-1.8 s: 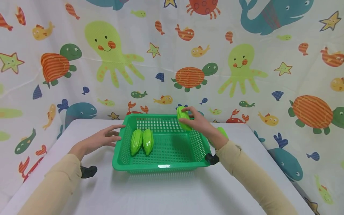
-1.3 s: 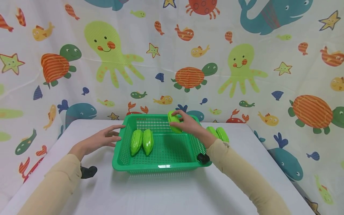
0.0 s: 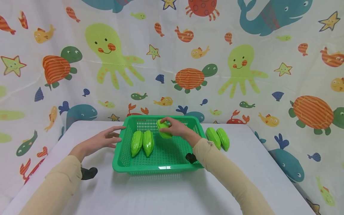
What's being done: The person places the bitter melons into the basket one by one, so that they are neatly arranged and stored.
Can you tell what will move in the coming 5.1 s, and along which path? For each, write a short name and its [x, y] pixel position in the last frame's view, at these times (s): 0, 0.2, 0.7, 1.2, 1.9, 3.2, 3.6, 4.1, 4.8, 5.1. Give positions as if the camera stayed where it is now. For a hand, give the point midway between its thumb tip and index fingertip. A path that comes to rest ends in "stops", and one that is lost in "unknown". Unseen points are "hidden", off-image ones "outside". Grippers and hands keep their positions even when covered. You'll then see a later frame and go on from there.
green bitter melon: [164, 129] [164, 131] [162, 135] [161, 138] [159, 141] stops
right hand: [156, 127] [156, 129] [154, 133] [153, 136] [151, 139] [155, 132] [163, 125] [181, 123] [212, 127] [218, 130]

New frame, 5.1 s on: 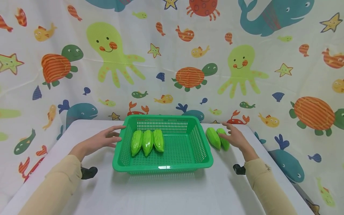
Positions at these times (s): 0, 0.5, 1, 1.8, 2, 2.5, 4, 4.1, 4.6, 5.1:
green bitter melon: [223, 139] [223, 139] [223, 139] [224, 139] [225, 140] [228, 138] [212, 118] [210, 117] [203, 116] [193, 118]
right hand: [218, 130] [220, 136] [220, 137] [219, 138] [220, 138] [223, 134] [208, 114] [206, 114] [199, 113] [188, 115]

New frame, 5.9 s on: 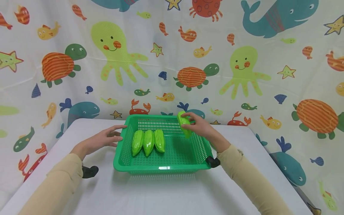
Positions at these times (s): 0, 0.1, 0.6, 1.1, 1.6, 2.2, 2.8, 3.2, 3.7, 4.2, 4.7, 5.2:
green bitter melon: [184, 124] [183, 124] [179, 123] [176, 127] [174, 131] [172, 137] [172, 141] stops
right hand: [178, 121] [177, 121] [172, 120] [170, 124] [167, 128] [165, 134] [164, 138] [164, 140] [164, 140] [165, 137] [172, 127] [186, 121]

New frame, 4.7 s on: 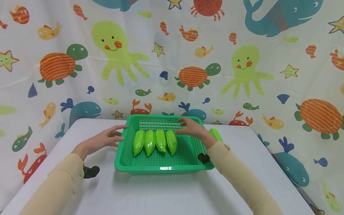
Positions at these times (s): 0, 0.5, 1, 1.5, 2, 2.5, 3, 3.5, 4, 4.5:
right hand: [173, 127] [188, 121] [197, 123] [208, 126] [215, 131] [215, 134] [214, 135] stops

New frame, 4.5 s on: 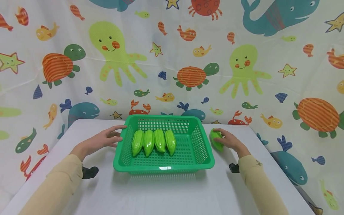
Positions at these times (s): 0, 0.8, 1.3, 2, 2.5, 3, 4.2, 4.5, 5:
green bitter melon: [217, 140] [217, 126] [207, 122] [192, 120] [185, 123] [182, 127] [182, 139] [182, 141] [181, 142]
right hand: [211, 135] [212, 120] [202, 116] [187, 115] [179, 117] [176, 122] [173, 136] [173, 138] [173, 139]

